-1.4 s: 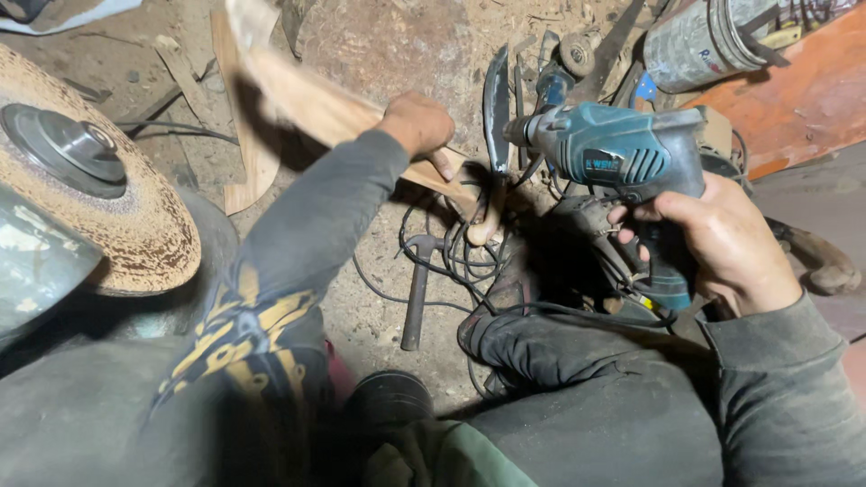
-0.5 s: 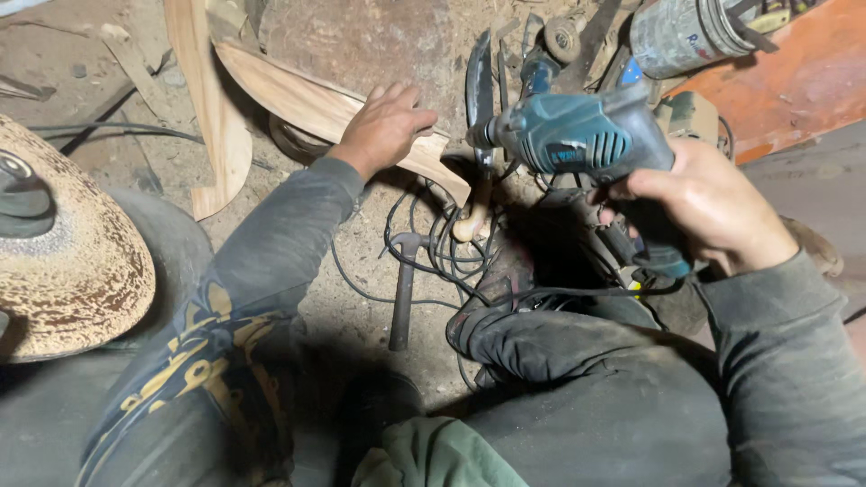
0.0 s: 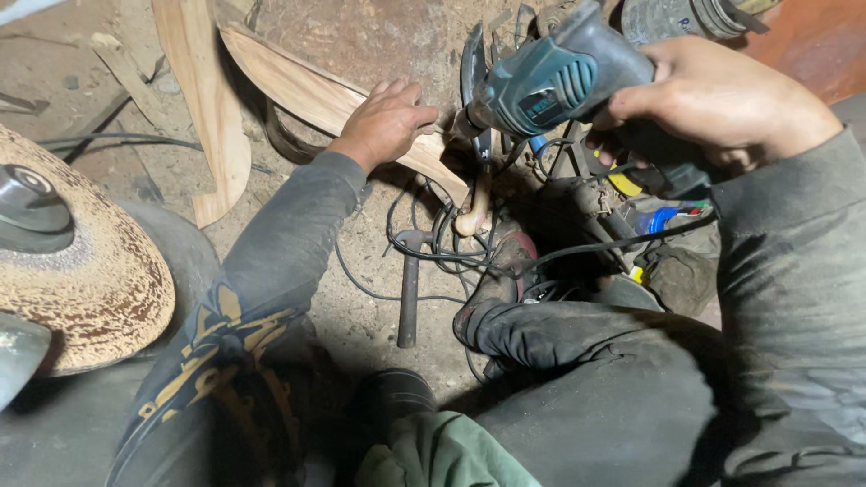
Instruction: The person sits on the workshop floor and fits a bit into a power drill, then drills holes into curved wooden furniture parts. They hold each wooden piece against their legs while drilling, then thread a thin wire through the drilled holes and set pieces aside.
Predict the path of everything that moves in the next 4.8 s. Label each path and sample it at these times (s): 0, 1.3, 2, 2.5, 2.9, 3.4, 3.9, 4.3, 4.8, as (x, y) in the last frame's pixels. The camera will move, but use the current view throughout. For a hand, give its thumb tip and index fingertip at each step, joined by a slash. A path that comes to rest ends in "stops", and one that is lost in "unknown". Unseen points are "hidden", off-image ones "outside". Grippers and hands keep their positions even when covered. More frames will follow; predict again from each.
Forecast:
teal corded power drill: (562, 81) (558, 76) (553, 79) (552, 84) (545, 89) (541, 90) (586, 89) (656, 154) (628, 133)
curved wooden piece with raised rim: (329, 106) (331, 104) (329, 104) (329, 103) (329, 104) (328, 103) (329, 104) (331, 142) (429, 219)
left hand: (420, 127)/(435, 121) (432, 130)/(423, 123) (431, 130)/(423, 122) (432, 132)/(425, 124) (432, 131)/(424, 123) (430, 132)/(424, 124) (432, 130)/(422, 122) (442, 127)/(426, 113) (437, 149)/(411, 154)
right hand: (614, 110)/(609, 109) (600, 104)/(588, 108) (598, 109)/(589, 111) (595, 115)/(591, 115) (576, 123)/(590, 110) (577, 126)/(593, 114) (643, 127)/(633, 128) (695, 209)/(673, 205) (667, 192)/(649, 181)

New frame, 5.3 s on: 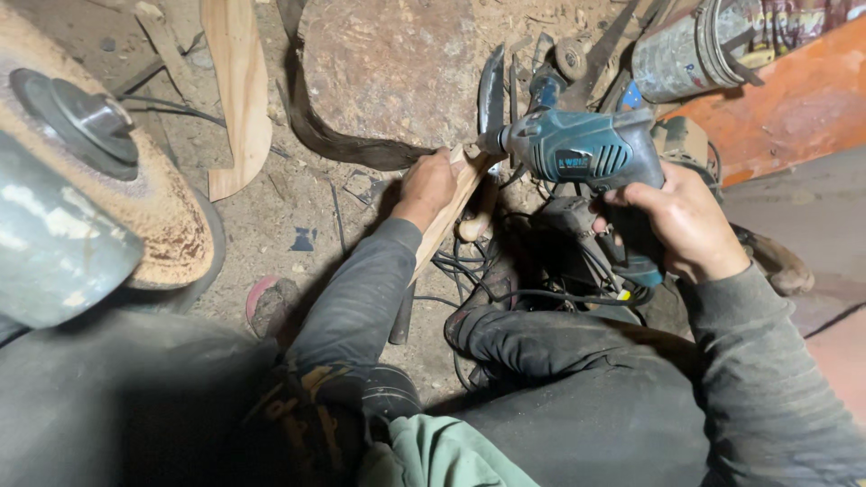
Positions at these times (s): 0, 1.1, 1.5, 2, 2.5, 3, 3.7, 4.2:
teal corded power drill: (590, 149) (581, 143) (582, 143) (580, 143) (573, 137) (568, 135) (558, 128) (553, 131)
right hand: (630, 190)/(614, 188) (616, 182)/(602, 182) (615, 182)/(600, 183) (614, 184)/(599, 184) (606, 176)/(593, 171) (601, 172)/(593, 170) (590, 165)/(587, 160) (580, 167)/(585, 159)

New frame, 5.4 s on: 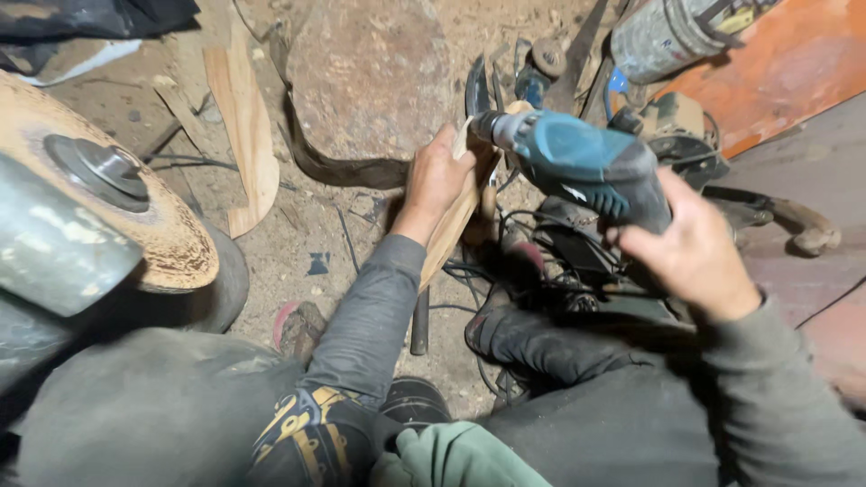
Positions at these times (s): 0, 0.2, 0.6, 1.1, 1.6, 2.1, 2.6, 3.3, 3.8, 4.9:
teal corded power drill: (585, 162) (631, 222) (604, 276) (606, 286) (599, 284) (592, 284) (585, 288) (580, 285) (581, 280) (696, 278)
curved wooden piece with raised rim: (456, 216) (490, 191) (510, 182) (509, 189) (508, 190) (498, 193) (496, 198) (487, 196) (485, 199) (387, 143)
left hand: (470, 152)/(457, 140) (484, 141)/(497, 118) (492, 158)/(517, 111) (510, 152)/(531, 107) (495, 152)/(515, 110) (500, 148)/(516, 110) (503, 145)/(528, 115) (508, 140)/(515, 111) (513, 137)/(511, 126) (415, 134)/(424, 161)
right hand: (619, 235)/(626, 181) (631, 311)/(653, 264) (591, 369)/(597, 330) (594, 383)/(595, 347) (590, 381)/(592, 344) (583, 379)/(587, 343) (582, 380)/(583, 348) (577, 379)/(581, 345) (576, 377)/(576, 345) (677, 374)/(655, 307)

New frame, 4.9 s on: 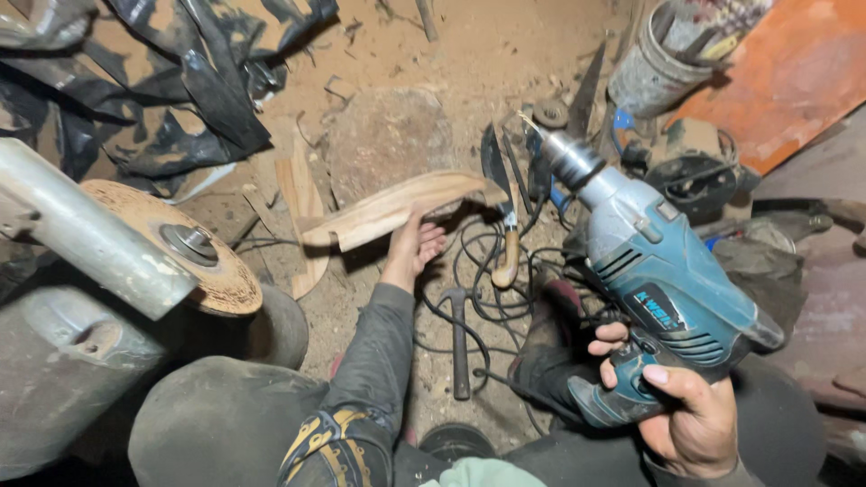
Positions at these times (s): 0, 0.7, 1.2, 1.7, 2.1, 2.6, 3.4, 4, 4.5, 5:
teal corded power drill: (660, 277) (649, 282) (599, 279) (542, 217) (511, 210) (507, 205) (508, 196) (500, 203) (501, 203) (492, 199)
curved wooden piece with raised rim: (403, 206) (435, 243) (450, 269) (439, 302) (439, 302) (442, 301) stops
left hand: (424, 195)/(438, 216) (453, 217)/(437, 183) (443, 211)/(446, 211) (443, 229)/(448, 234) stops
right hand: (656, 372)/(632, 311) (645, 367)/(624, 312) (612, 362)/(589, 325) (579, 253)/(559, 243) (545, 244)/(528, 233) (539, 240)/(525, 228) (543, 229)/(529, 219) (533, 235)/(526, 228) (532, 234)/(533, 230) (520, 231)/(528, 221)

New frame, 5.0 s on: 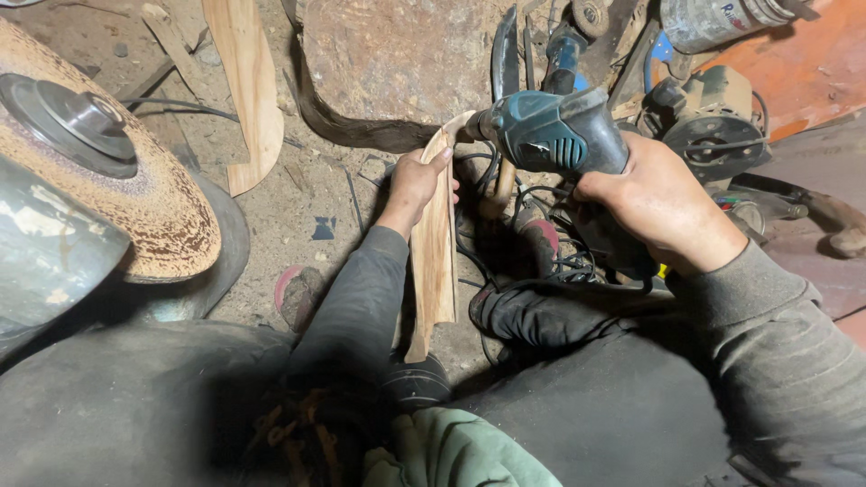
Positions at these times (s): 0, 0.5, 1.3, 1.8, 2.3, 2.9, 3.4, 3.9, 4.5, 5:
teal corded power drill: (552, 133) (544, 132) (528, 116) (541, 120) (536, 116) (556, 118) (641, 81) (559, 6) (476, 62) (467, 54)
curved wooden piece with raised rim: (434, 238) (433, 241) (428, 247) (435, 249) (433, 247) (431, 246) (431, 245) (450, 85) outside (610, 231)
left hand: (448, 149)/(449, 158) (447, 149)/(449, 159) (452, 145)/(448, 156) (460, 146)/(458, 157) (460, 146)/(456, 158) (452, 149)/(449, 160) (447, 149)/(445, 161) (474, 3)/outside outside (642, 306)/(594, 182)
right hand: (583, 186)/(589, 173) (573, 178)/(583, 164) (542, 148)/(564, 157) (543, 153)/(565, 164) (540, 148)/(564, 159) (560, 148)/(578, 166) (658, 126)/(633, 123) (546, 20)/(488, 4) (458, 89)/(447, 94) (462, 87)/(522, 90)

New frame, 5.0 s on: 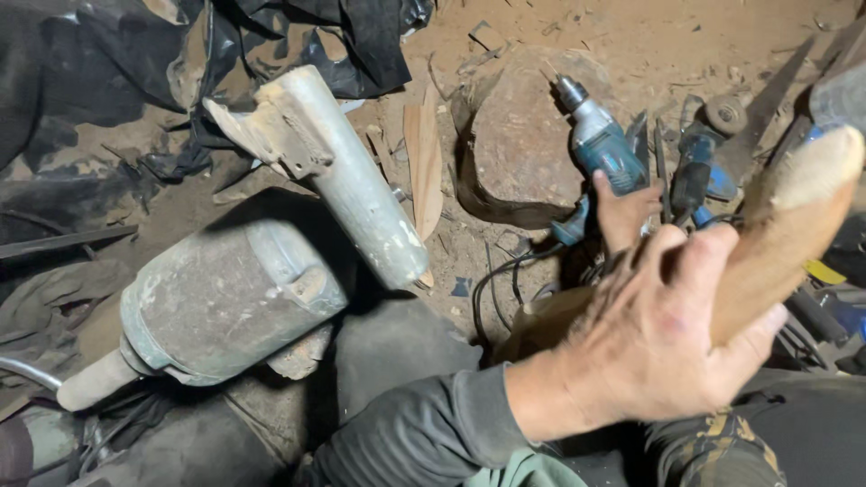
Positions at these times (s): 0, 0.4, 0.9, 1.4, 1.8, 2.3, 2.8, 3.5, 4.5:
curved wooden piece with raised rim: (737, 277) (742, 262) (620, 275) (525, 285) (645, 200) (644, 263) (652, 255) (592, 194) (587, 179)
flat curved wooden piece: (424, 162) (424, 162) (468, 190) (523, 226) (504, 190) (651, 263) (597, 243) (552, 183) (570, 150)
left hand: (769, 334)/(723, 244) (749, 355)/(702, 266) unknown
right hand: (598, 177)/(655, 180) (406, 247)/(422, 201) (402, 259)/(409, 224) (382, 251)/(400, 222) (589, 231)/(639, 188) outside/(797, 174) (674, 284)/(668, 248) (634, 374)/(674, 282) (639, 346)/(675, 290)

